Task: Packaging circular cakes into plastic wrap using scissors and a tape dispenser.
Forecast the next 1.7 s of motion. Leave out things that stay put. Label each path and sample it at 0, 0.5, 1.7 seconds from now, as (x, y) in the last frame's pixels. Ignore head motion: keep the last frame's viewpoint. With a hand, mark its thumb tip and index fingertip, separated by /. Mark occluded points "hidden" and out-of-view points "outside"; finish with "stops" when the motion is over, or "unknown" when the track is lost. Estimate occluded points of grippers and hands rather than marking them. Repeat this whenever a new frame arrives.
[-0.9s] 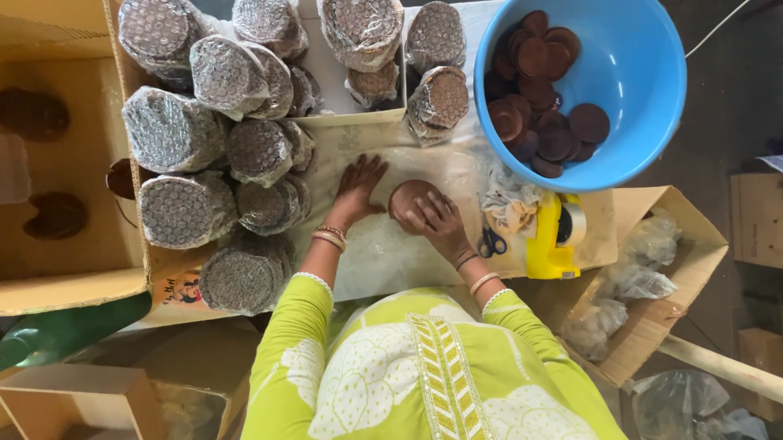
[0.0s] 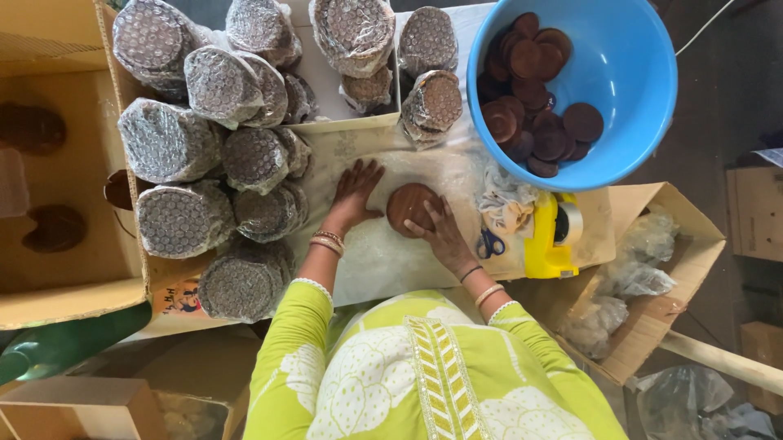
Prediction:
clear plastic wrap sheet: (410, 214) (410, 214) (404, 198)
left hand: (380, 216)/(381, 167) (378, 212)/(371, 173) (385, 249)/(394, 239)
right hand: (437, 231)/(405, 221) (423, 244)/(410, 217) (417, 225)/(421, 219)

